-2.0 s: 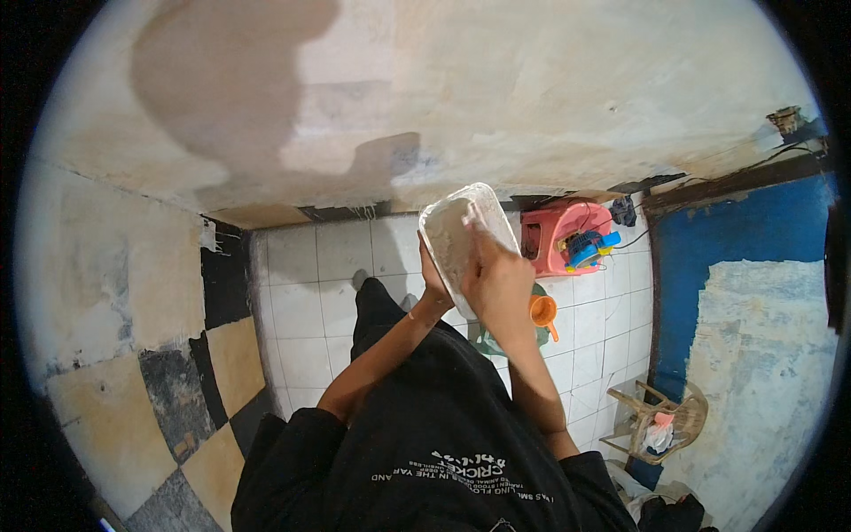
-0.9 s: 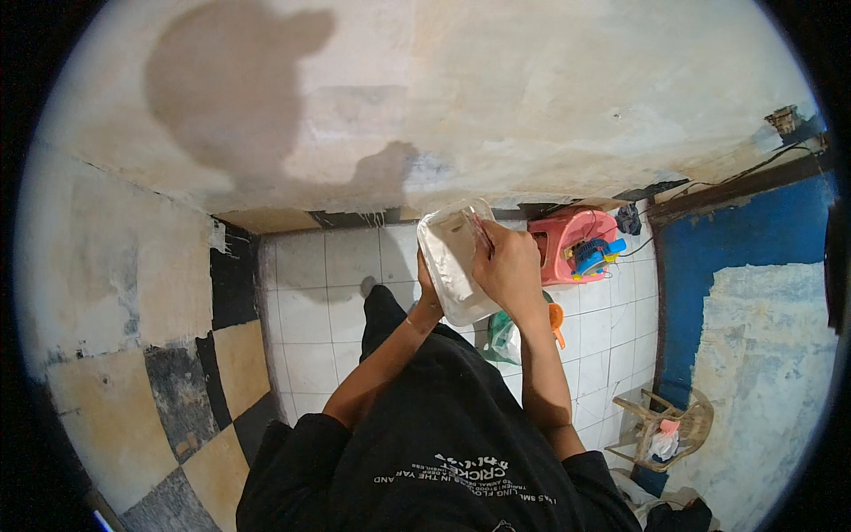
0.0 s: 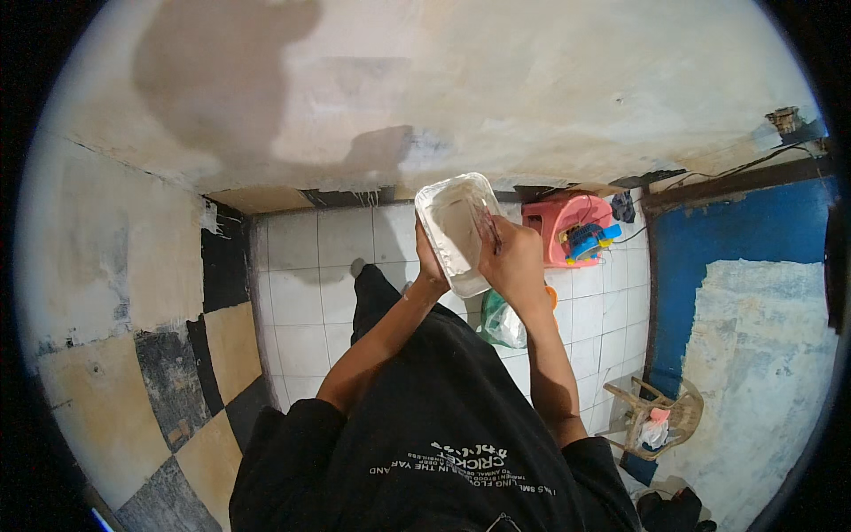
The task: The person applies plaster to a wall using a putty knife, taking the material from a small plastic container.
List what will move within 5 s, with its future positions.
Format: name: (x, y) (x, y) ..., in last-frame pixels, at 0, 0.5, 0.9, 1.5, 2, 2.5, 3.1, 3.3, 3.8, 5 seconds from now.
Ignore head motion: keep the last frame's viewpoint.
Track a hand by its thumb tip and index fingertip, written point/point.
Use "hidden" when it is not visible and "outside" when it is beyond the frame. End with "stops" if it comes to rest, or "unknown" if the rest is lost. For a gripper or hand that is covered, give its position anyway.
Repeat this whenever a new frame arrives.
red plaster-smeared putty knife: (485, 226) (489, 226) (469, 227) (463, 235) (462, 221) (453, 220) (476, 226) (476, 223) (458, 225) (485, 240)
left hand: (416, 211)/(458, 194) (419, 211)/(463, 195) (418, 216)/(454, 203) (418, 214)/(459, 205) (409, 217)/(448, 197) (414, 232)/(445, 213) (417, 223)/(453, 206) (421, 223)/(456, 205) (427, 220)/(462, 211) (431, 221)/(465, 212)
right hand: (490, 235)/(493, 235) (493, 230)/(494, 227) (470, 238)/(472, 238) (471, 246)/(472, 237) (469, 240)/(466, 225) (454, 250)/(452, 232) (480, 228)/(484, 232) (481, 228)/(485, 232) (468, 232)/(471, 230) (494, 227)/(506, 237)

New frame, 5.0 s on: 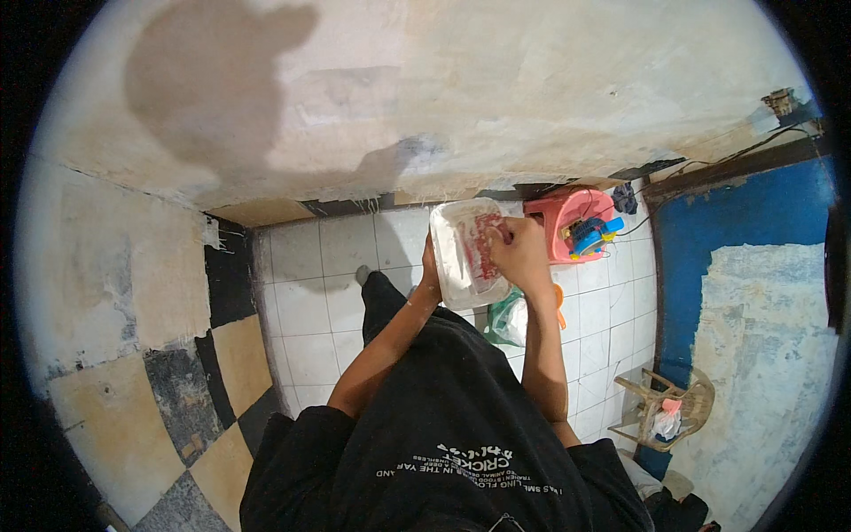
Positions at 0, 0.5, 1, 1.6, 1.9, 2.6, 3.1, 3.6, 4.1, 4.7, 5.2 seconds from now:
white rectangular plastic plaster container: (469, 253) (468, 253) (467, 255) (472, 253) (469, 246) (467, 242) (464, 239) (462, 237) (467, 243) stops
red plaster-smeared putty knife: (485, 245) (496, 241) (503, 237) (475, 246) (498, 230) (485, 234) (496, 220) (472, 239) (470, 243) (477, 243) (486, 244)
right hand: (494, 231)/(506, 241) (503, 227)/(511, 235) (513, 222)/(521, 204) (490, 230)/(493, 214) (503, 228)/(515, 213) (499, 234)/(503, 215) (509, 226)/(510, 204) (489, 239)/(493, 219) (483, 238)/(490, 216) (482, 244)/(492, 224) (496, 238)/(503, 226)

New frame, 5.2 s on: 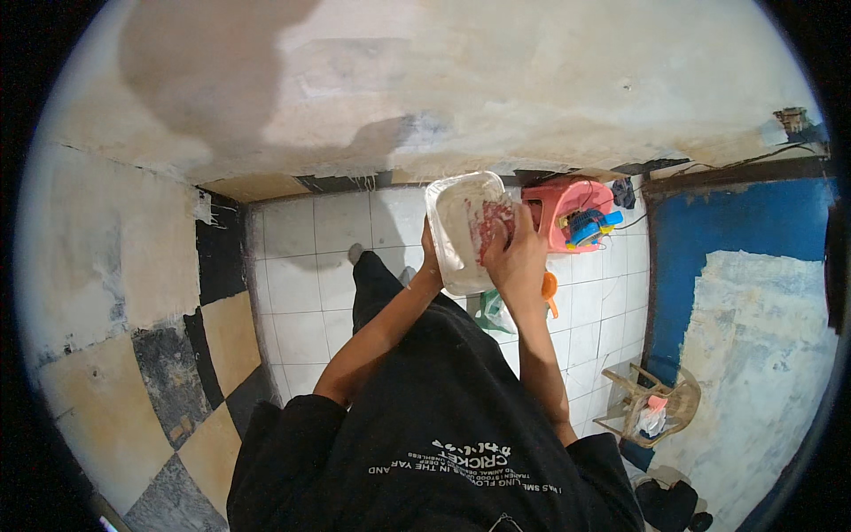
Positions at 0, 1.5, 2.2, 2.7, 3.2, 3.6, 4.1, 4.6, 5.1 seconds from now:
red plaster-smeared putty knife: (491, 229) (469, 229) (459, 228) (455, 221) (485, 223) (478, 226) (476, 224) (484, 223) (474, 232)
left hand: (429, 209)/(467, 197) (424, 212)/(463, 205) (418, 211)/(458, 201) (414, 211)/(449, 198) (419, 208)/(454, 193) (420, 208)/(459, 196) (422, 213)/(457, 199) (419, 213)/(456, 200) (425, 214)/(463, 198)
right hand: (501, 224)/(509, 211) (476, 230)/(486, 216) (467, 228)/(475, 212) (463, 225)/(471, 210) (491, 222)/(500, 208) (484, 227)/(492, 212) (476, 224)/(491, 206) (490, 223)/(497, 209) (483, 223)/(496, 208)

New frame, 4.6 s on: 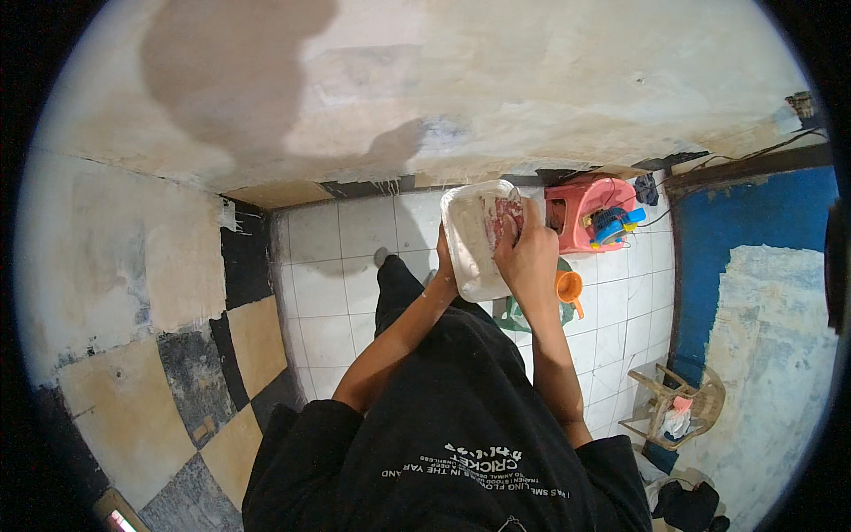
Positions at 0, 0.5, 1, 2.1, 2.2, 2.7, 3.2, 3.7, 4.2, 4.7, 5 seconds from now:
red plaster-smeared putty knife: (504, 223) (495, 233) (528, 225) (507, 232) (514, 229) (505, 237) (494, 233) stops
right hand: (510, 224)/(517, 209) (503, 223)/(515, 209) (531, 219)/(539, 205) (520, 221)/(524, 207) (524, 221)/(530, 207) (513, 226)/(522, 216) (497, 229)/(509, 210) (502, 232)/(511, 213) (501, 236)/(510, 217) (504, 231)/(517, 212) (503, 228)/(517, 216)

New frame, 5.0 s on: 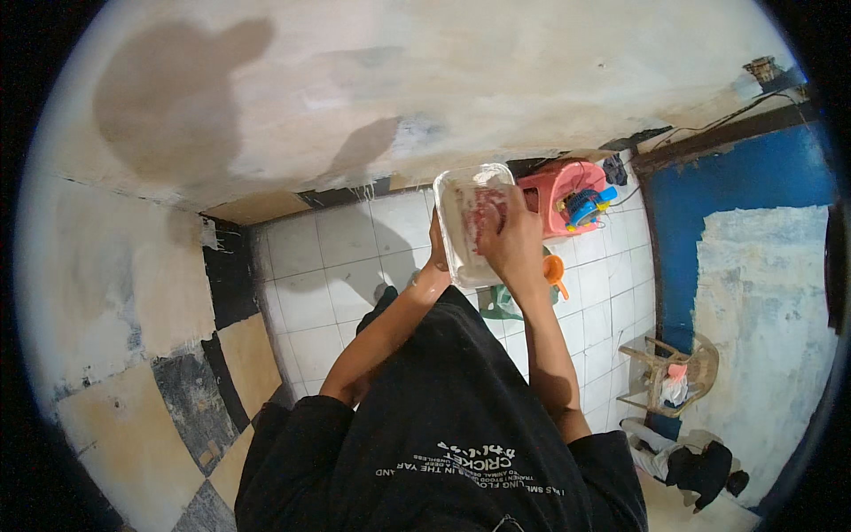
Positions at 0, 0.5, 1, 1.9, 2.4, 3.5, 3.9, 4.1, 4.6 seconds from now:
white rectangular plastic plaster container: (477, 225) (487, 212) (527, 179) (525, 167) (493, 175) (468, 178) (450, 192) (442, 188) (450, 183)
red plaster-smeared putty knife: (484, 217) (524, 194) (541, 168) (564, 159) (547, 162) (539, 119) (557, 130) (540, 110) (538, 121)
left hand: (436, 200)/(472, 186) (447, 184)/(488, 173) (491, 155)/(523, 146) (496, 142)/(522, 141) (462, 156)/(482, 155) (444, 166)/(468, 156) (427, 181)/(451, 167) (416, 181)/(440, 166) (423, 177)/(449, 159)
right hand: (491, 208)/(501, 196) (527, 187)/(533, 173) (552, 160)/(555, 148) (578, 167)/(574, 158) (566, 175)/(560, 168) (549, 117)/(542, 113) (563, 128)/(557, 122) (550, 108)/(546, 105) (543, 116)/(539, 111)

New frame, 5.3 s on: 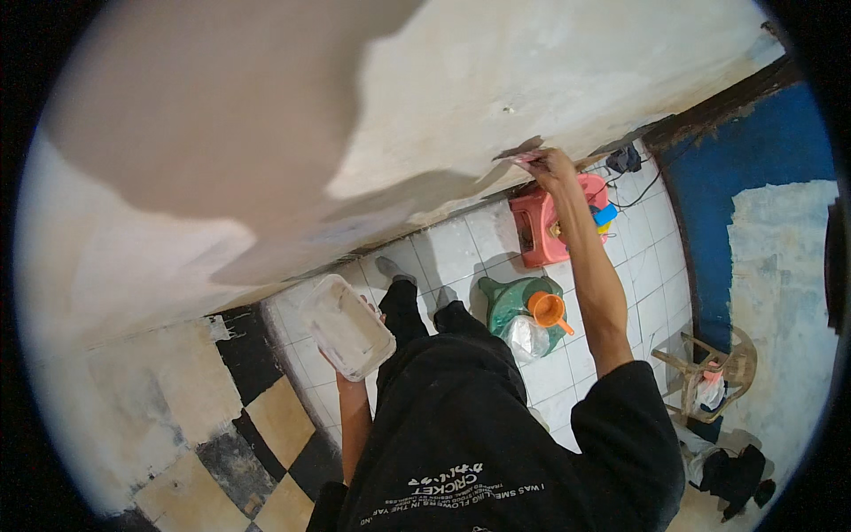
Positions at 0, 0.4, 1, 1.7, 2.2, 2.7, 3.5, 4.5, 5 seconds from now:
white rectangular plastic plaster container: (347, 327) (367, 306) (364, 310) (353, 340) (365, 327) (408, 302) (448, 310) (491, 257) (420, 287)
red plaster-smeared putty knife: (525, 158) (514, 174) (493, 176) (529, 189) (546, 186) (586, 193) (431, 328) (541, 247) (528, 188)
left hand: (316, 328)/(346, 295) (335, 306)/(367, 275) (333, 318)/(361, 284) (322, 337)/(348, 308) (335, 324)/(364, 297) (373, 300)/(416, 271) (402, 286)/(440, 273) (450, 235)/(479, 231) (387, 278)/(423, 259)
right hand: (539, 148)/(531, 144) (527, 165)/(521, 164) (501, 165)/(494, 163) (530, 171)/(524, 171) (546, 177)/(539, 173) (598, 215)/(592, 206) (449, 329)/(453, 320) (559, 251)/(553, 235) (536, 186)/(531, 183)

